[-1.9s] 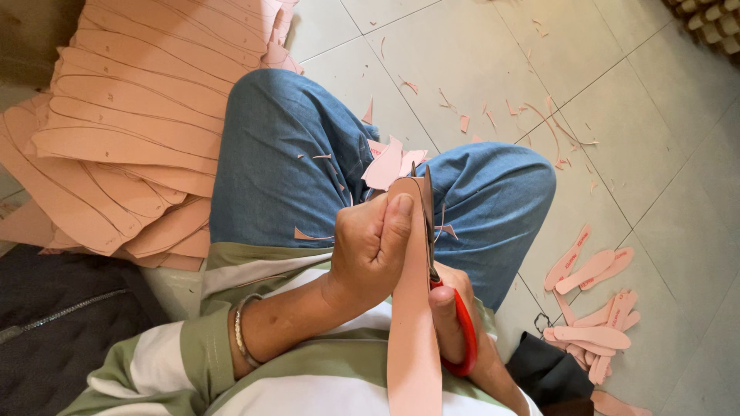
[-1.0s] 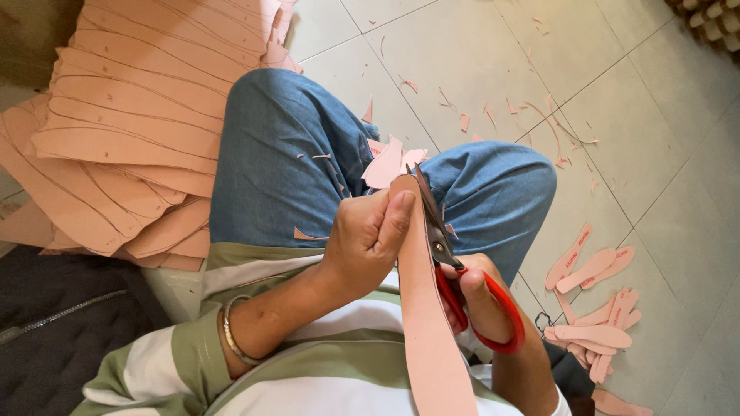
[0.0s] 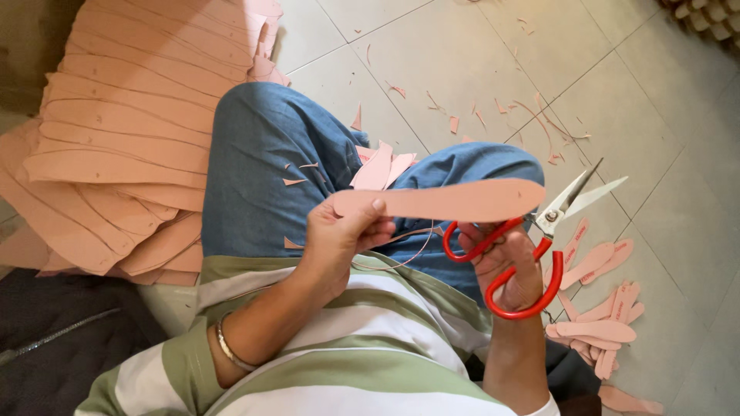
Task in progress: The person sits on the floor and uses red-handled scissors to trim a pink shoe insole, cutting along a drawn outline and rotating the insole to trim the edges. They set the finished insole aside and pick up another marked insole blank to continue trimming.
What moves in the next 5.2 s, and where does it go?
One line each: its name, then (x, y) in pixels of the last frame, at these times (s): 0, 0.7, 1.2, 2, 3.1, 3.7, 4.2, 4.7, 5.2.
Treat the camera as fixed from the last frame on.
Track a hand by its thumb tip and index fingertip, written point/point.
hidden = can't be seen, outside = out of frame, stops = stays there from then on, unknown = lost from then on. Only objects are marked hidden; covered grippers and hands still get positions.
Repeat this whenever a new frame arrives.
red-handled scissors: (546, 222) (558, 238) (581, 251) (576, 253) (479, 241) (475, 243) (489, 238) (675, 314) (577, 236)
pink shoe insole: (437, 203) (504, 243) (495, 254) (501, 246) (489, 204) (451, 208) (463, 224) (628, 283) (588, 304)
pink shoe insole with drawn outline: (373, 169) (373, 169) (373, 169) (373, 169) (373, 169) (373, 169) (373, 169) (375, 168) (429, 203)
left hand: (378, 203)/(378, 205) (392, 282)/(390, 281) (377, 273)/(375, 273) (387, 263)/(386, 273) (405, 272)/(413, 266) (401, 257)/(403, 242) (408, 266)/(406, 257) (367, 188)/(369, 174) (396, 100)/(401, 83)
right hand: (524, 234)/(492, 216) (513, 239)/(500, 235) (546, 249)/(528, 252) (535, 258)/(523, 247) (435, 263)/(430, 255) (434, 267)/(423, 249) (462, 261)/(449, 249) (634, 285)/(631, 282) (550, 256)/(518, 234)

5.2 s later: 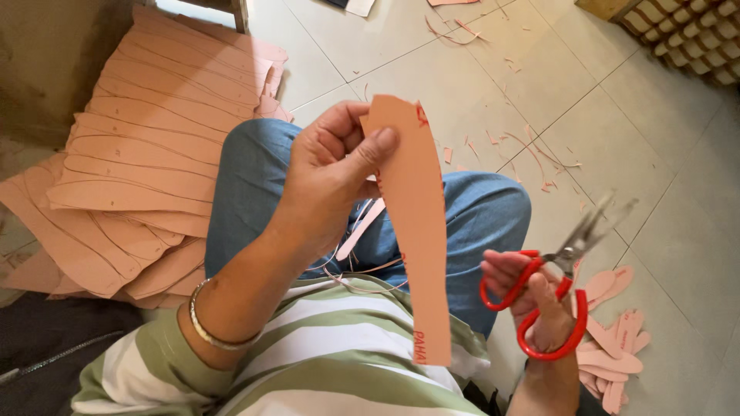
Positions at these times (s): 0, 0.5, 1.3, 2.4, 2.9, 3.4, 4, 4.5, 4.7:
red-handled scissors: (565, 259) (442, 271) (431, 276) (421, 282) (413, 281) (414, 281) (421, 284) (425, 288) (431, 296)
pink shoe insole with drawn outline: (416, 225) (390, 237) (375, 229) (306, 146) (295, 145) (292, 164) (293, 164) (303, 155) (322, 146)
left hand: (383, 135)/(389, 120) (364, 153)/(389, 124) (353, 158)/(380, 152) (393, 227)/(334, 152) (398, 233)/(339, 162) (401, 238)/(324, 163) (402, 242)/(331, 168) (403, 247)/(340, 161) (403, 249)/(353, 153)
right hand: (541, 279)/(510, 258) (418, 307)/(395, 301) (403, 310)/(392, 287) (414, 315)/(390, 289) (405, 312)/(383, 288) (423, 308)/(391, 295) (436, 313)/(394, 305) (442, 316)/(405, 314) (450, 320)/(416, 323)

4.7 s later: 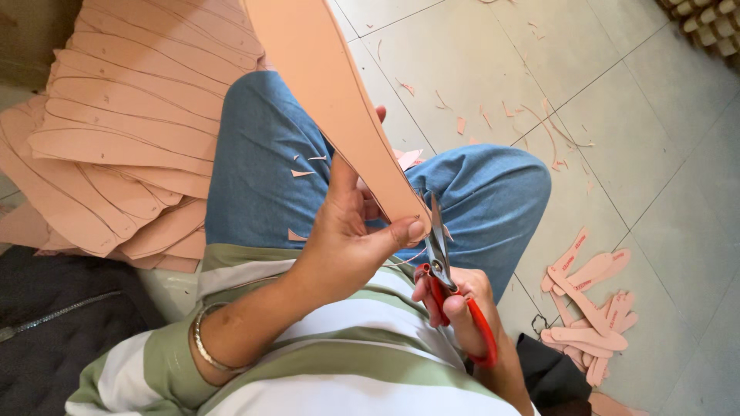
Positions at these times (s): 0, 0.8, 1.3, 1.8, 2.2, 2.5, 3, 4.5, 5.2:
red-handled scissors: (441, 273) (438, 282) (435, 279) (443, 269) (448, 265) (441, 268) (448, 273) (458, 296) (462, 309)
pink shoe insole with drawn outline: (341, 104) (378, 103) (388, 115) (388, 113) (420, 152) (409, 155) (401, 174) (386, 182) (396, 204)
left hand: (420, 224)/(373, 116) (416, 227)/(411, 163) (420, 241)/(418, 181) (419, 241)/(418, 161) (422, 267)/(408, 159) (416, 234)/(426, 181) (415, 244)/(388, 147) (391, 201)/(399, 221) (405, 223)/(404, 256)
right hand: (462, 300)/(421, 299) (460, 315)/(420, 310) (457, 312)/(412, 299) (464, 304)/(408, 281) (466, 301)/(414, 280) (459, 298)/(415, 285) (484, 312)/(410, 277) (470, 318)/(418, 315) (417, 308)/(423, 315)

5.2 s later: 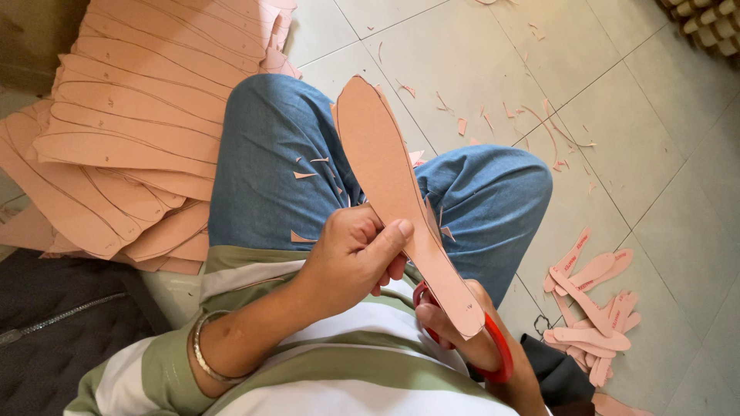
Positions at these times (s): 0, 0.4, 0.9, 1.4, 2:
red-handled scissors: (465, 310) (457, 312) (452, 316) (453, 324) (463, 311)
pink shoe insole with drawn outline: (399, 206) (406, 218) (401, 221) (407, 233) (411, 246)
left hand: (407, 225)/(406, 257) (413, 236)/(412, 265) (401, 203)/(406, 227) (408, 220)/(417, 241) (412, 229)/(418, 256)
right hand: (420, 309)/(426, 316) (419, 310)/(413, 308) (415, 293)/(411, 306) (416, 295)/(407, 303) (413, 291)/(409, 296)

